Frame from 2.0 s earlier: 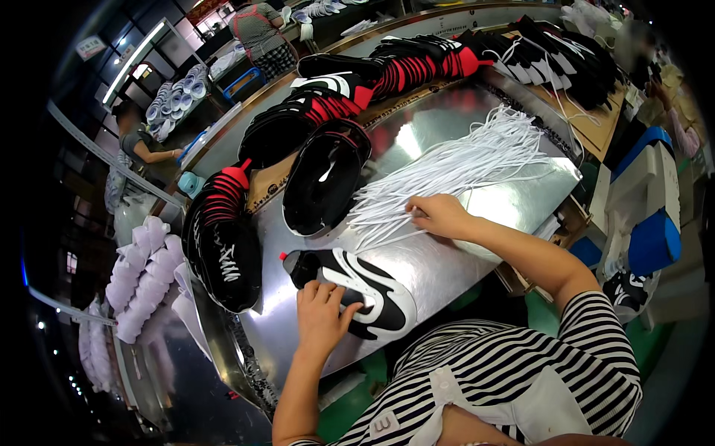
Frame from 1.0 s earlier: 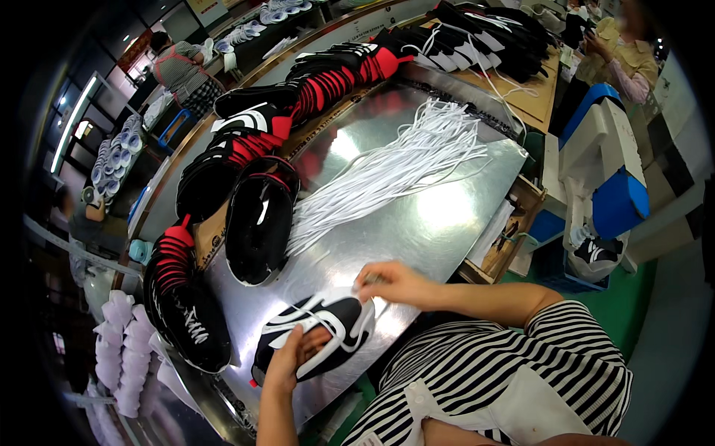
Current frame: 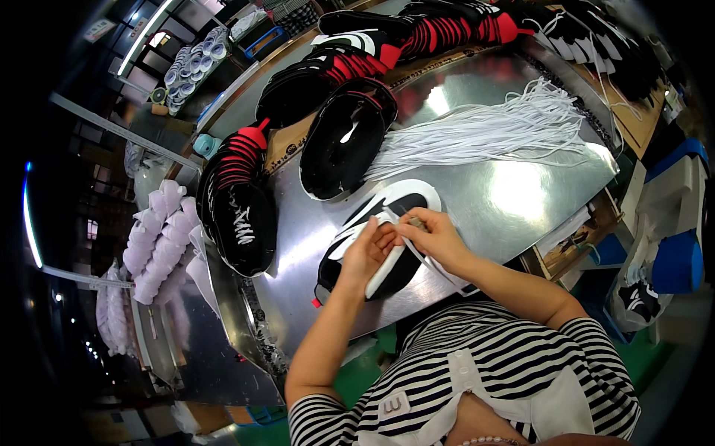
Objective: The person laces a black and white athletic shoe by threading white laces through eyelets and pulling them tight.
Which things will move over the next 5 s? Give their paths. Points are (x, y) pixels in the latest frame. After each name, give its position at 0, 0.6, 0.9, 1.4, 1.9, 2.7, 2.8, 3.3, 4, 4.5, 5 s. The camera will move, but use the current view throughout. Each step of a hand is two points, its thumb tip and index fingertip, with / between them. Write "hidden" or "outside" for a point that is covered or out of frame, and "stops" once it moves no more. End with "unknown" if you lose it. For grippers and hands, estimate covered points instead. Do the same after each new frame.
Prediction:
black and white shoe upper: (374, 240) (379, 248) (383, 252) (378, 255) (376, 249) (386, 223) (374, 210) (408, 238) (408, 241) (405, 239) (405, 248)
white shoelace: (430, 262) (416, 256) (430, 262) (430, 264) (430, 268) (421, 243) (417, 246) (456, 270) (449, 250) (438, 228) (420, 221)
small lacing hook tool: hidden (434, 240) (437, 243) (447, 224) (455, 206) (439, 254) (452, 286) (480, 234) (456, 202) (444, 251) hidden
left hand: (370, 219)/(394, 226) (398, 238)/(411, 233) (406, 245)/(416, 240) (405, 253)/(414, 244) (404, 250)/(402, 241) (399, 248)/(392, 236) (377, 236)/(371, 225) (412, 266)/(409, 253) (438, 244)/(421, 250) (431, 243)/(419, 246) (422, 256)/(420, 251)
right hand: (400, 225)/(400, 228) (424, 243)/(425, 240) (428, 246)/(429, 241) (429, 246)/(432, 234) (428, 224)/(433, 204) (421, 264)/(427, 263) (444, 300)/(457, 299) (464, 244)/(466, 249) (444, 203)/(445, 207) (450, 255)/(456, 252) (429, 257)/(436, 240)

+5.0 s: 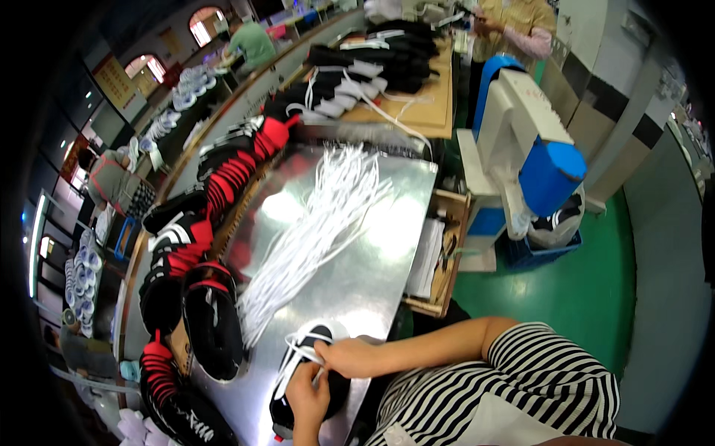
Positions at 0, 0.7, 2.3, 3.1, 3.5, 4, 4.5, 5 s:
black and white shoe upper: (307, 377) (300, 375) (314, 370) (308, 354) (300, 359) (308, 363) stops
white shoelace: (304, 349) (330, 359) (354, 370) (296, 363) (324, 360) (336, 360) (341, 362) (353, 371)
small lacing hook tool: hidden hidden (346, 310) (348, 297) (324, 331) (328, 331) (322, 340) hidden
left hand: (325, 374)/(320, 371) (315, 376)/(327, 369) (314, 369)/(316, 368) (285, 411)/(283, 411) (301, 347)/(295, 344) (305, 347)/(323, 357) (313, 354)/(317, 360) (320, 359)/(324, 357)
right hand: (332, 370)/(327, 354) (326, 348)/(321, 322) (334, 332)/(340, 314) (338, 306)/(349, 297) (314, 347)/(317, 345) (321, 346)/(314, 325) (326, 353)/(320, 337) (326, 352)/(324, 341)

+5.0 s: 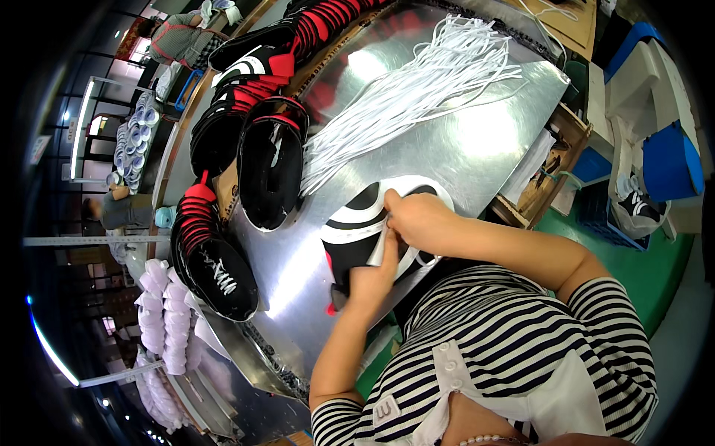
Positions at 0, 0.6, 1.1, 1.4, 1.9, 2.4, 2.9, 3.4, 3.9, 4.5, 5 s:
black and white shoe upper: (374, 232) (374, 238) (377, 237) (374, 239) (379, 233) (376, 237) (380, 247) (388, 247) (386, 257) (391, 253) (391, 252)
white shoelace: (416, 254) (404, 232) (373, 224) (401, 223) (395, 224) (390, 232) (397, 258) (398, 246) (406, 252) (413, 258) (413, 257)
small lacing hook tool: hidden hidden hidden hidden (412, 244) (405, 222) (396, 195) (385, 163) (401, 226) (410, 240) (407, 242)
left hand: (386, 229)/(389, 229) (384, 228)/(378, 216) (307, 296)/(295, 292) (391, 257)/(381, 253) (392, 251)/(375, 251) (395, 261)/(383, 260) (399, 271)/(391, 273) (407, 276)/(396, 277) (390, 247)/(365, 232) (393, 251)/(371, 237) (395, 251)/(373, 238)
right hand: (394, 223)/(396, 210) (385, 196)/(378, 186) (381, 190)/(380, 174) (397, 199)/(391, 182) (415, 250)/(415, 233) (406, 255)/(407, 241) (399, 256)/(392, 247) (385, 191)/(372, 175) (387, 237)/(383, 225) (413, 246)/(415, 236) (413, 247)/(414, 238)

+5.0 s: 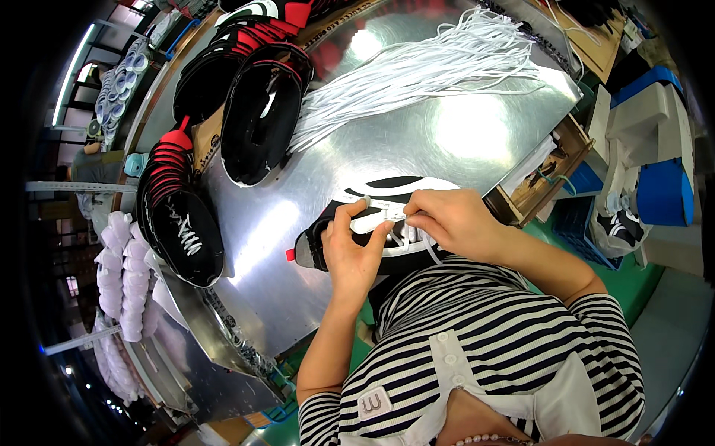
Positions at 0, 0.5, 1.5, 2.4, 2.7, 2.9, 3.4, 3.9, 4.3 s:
black and white shoe upper: (382, 225) (383, 209) (378, 205) (368, 179) (377, 172) (371, 170) (365, 193) (371, 193) (374, 191)
white shoelace: (411, 232) (382, 220) (390, 203) (389, 179) (397, 178) (396, 190) (392, 177) (398, 181) (405, 172)
small lacing hook tool: (407, 215) (407, 204) (408, 184) (424, 192) (429, 195) (435, 253) (410, 159) (413, 160) (436, 184)
left hand: (388, 224)/(364, 207) (373, 217)/(358, 192) (380, 220)/(359, 190) (378, 198)/(373, 188) (396, 207)/(395, 195) (379, 203)/(377, 190) (385, 206)/(375, 196) (396, 210)/(383, 199) (395, 204)/(380, 199)
right hand: (413, 222)/(414, 212) (388, 212)/(385, 198) (409, 188)/(410, 178) (435, 256)/(429, 248) (411, 211)/(419, 208) (420, 262)/(419, 256) (397, 166)/(395, 158) (397, 167)/(396, 156) (425, 190)/(430, 175)

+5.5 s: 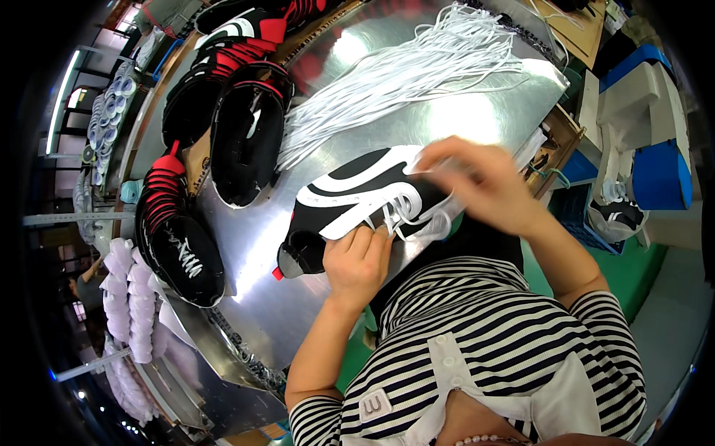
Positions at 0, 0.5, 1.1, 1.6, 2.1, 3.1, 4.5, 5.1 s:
black and white shoe upper: (363, 206) (368, 214) (369, 215) (368, 225) (368, 221) (372, 223) (365, 214) (366, 211)
white shoelace: (408, 217) (385, 224) (397, 216) (394, 223) (395, 226) (387, 218) (368, 209) (379, 200)
small lacing hook tool: hidden (386, 204) (425, 181) (386, 186) hidden hidden (396, 203) (400, 227)
left hand: (388, 236)/(385, 234) (385, 235)/(383, 231) (381, 231)/(368, 207) (380, 212)/(351, 197) (376, 220)/(351, 199) (377, 225)/(362, 201) (372, 238)/(358, 232) (375, 232)/(363, 223)
right hand: (438, 178)/(426, 164) (390, 220)/(383, 209) (405, 201)/(396, 191) (379, 199)/(379, 191) (396, 210)/(401, 198) (397, 223)/(381, 219) (379, 216)/(382, 206) (399, 232)/(408, 226)

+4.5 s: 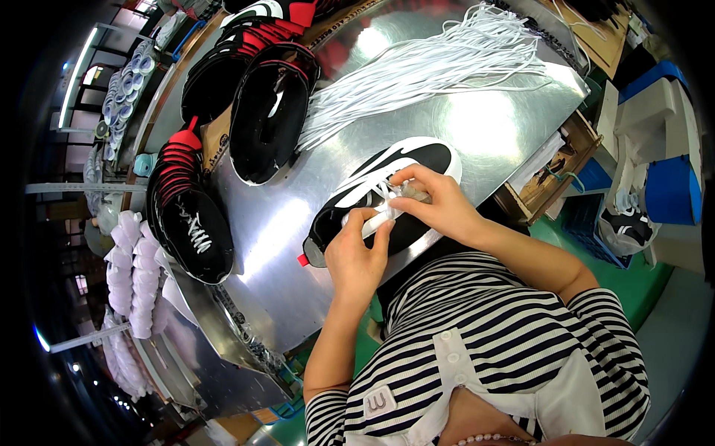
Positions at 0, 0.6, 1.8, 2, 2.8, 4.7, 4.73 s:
black and white shoe upper: (382, 201) (384, 197) (383, 210) (387, 208) (255, 265) (187, 237) (187, 237)
white shoelace: (385, 195) (397, 187) (400, 197) (407, 195) hidden hidden hidden
small lacing hook tool: (413, 192) (416, 216) (417, 171) (437, 174) (383, 180) (354, 83) (350, 81)
left hand: (387, 225)/(373, 218) (391, 219)/(380, 209) (391, 234)/(372, 211) (391, 231)/(374, 207) (261, 275)/(243, 259) (347, 237)/(340, 225) (342, 237)/(334, 226)
right hand: (396, 203)/(400, 193) (415, 221)/(424, 215) (419, 178)/(417, 167) (431, 178)/(430, 168) (383, 185)/(378, 189) (343, 96)/(343, 90) (335, 97)/(336, 91)

